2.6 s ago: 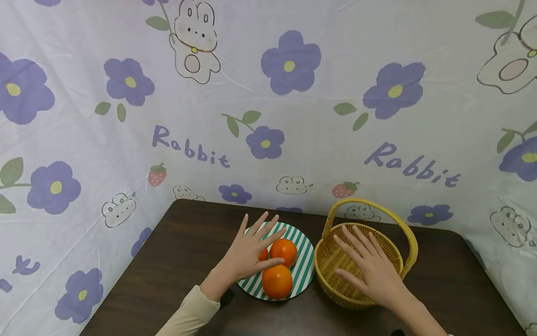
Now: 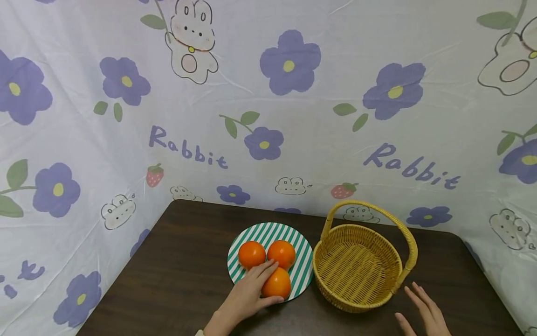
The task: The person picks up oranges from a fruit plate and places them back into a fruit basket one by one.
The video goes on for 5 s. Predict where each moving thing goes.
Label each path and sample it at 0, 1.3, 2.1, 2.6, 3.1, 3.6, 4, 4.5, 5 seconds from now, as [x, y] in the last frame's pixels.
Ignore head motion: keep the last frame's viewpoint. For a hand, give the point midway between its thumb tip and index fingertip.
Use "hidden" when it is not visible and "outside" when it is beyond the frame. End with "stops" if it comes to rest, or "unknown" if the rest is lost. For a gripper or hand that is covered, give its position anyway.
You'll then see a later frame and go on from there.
orange: [276, 285] [281, 281] [298, 270] [307, 261] [319, 254] [328, 251] [332, 249] [335, 247] [342, 246]
left hand: [283, 270] [287, 269] [303, 257] [313, 249] [323, 242] [331, 240] [336, 239] [339, 235] [345, 234]
right hand: [393, 285] [381, 265] [382, 264] stops

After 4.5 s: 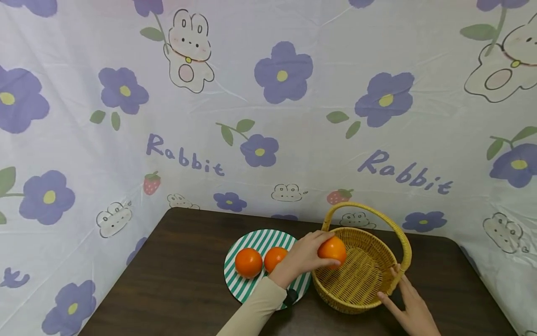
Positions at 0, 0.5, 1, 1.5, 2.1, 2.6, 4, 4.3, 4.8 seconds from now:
orange: [331, 252] [338, 251] [343, 252] [343, 251] [342, 252] [344, 254] [340, 260] stops
left hand: [335, 241] [341, 240] [346, 241] [347, 240] [347, 241] [346, 241] [338, 247] [336, 249] [327, 252]

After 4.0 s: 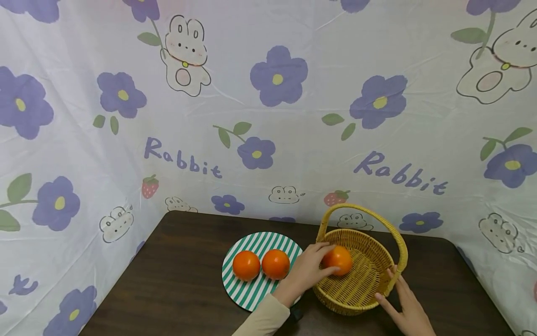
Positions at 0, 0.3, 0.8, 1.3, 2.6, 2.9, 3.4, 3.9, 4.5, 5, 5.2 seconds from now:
orange: [276, 264] [276, 264] [276, 264] [276, 264] [276, 264] [277, 264] [277, 264] [284, 262] [296, 260] [310, 264] [316, 266]
left hand: [335, 248] [333, 250] [324, 253] [313, 254] [290, 250] [287, 253] [286, 254] [292, 252] [303, 250] [316, 252] [321, 255]

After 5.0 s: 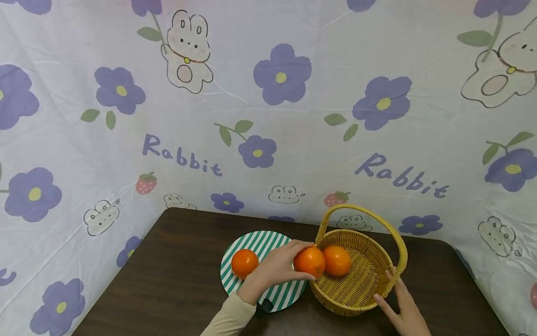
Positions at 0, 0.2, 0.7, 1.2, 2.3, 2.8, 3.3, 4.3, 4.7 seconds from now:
orange: [310, 263] [316, 265] [329, 272] [337, 277] [361, 280] stops
left hand: [315, 252] [321, 254] [333, 262] [340, 266] [363, 271] [368, 269] [370, 267] [367, 267] [362, 267]

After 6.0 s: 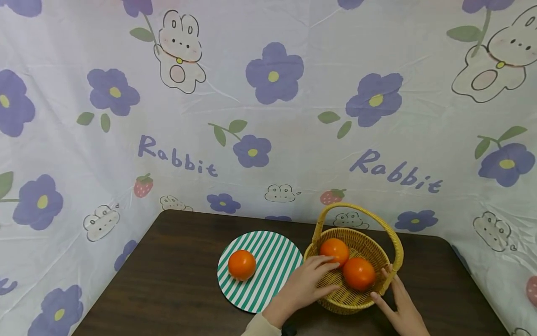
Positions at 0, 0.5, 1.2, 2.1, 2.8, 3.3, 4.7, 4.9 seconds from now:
left hand: [337, 265] [325, 267] [305, 268] [288, 268] [271, 263] [260, 257] [259, 252] [261, 251]

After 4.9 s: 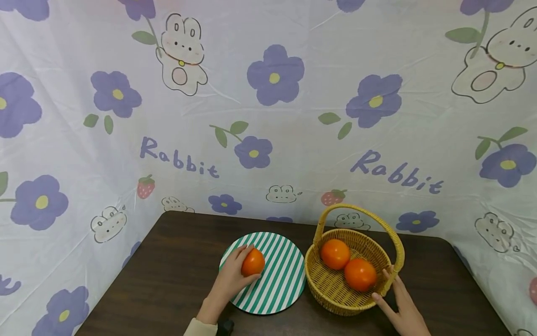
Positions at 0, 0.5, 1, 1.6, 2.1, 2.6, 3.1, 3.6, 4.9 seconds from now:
orange: [252, 263] [263, 261] [277, 259] [291, 256] [303, 254] [313, 258] [322, 265] [326, 271] [329, 274]
left hand: [262, 252] [273, 251] [286, 250] [299, 246] [309, 245] [320, 249] [327, 255] [332, 261] [335, 264]

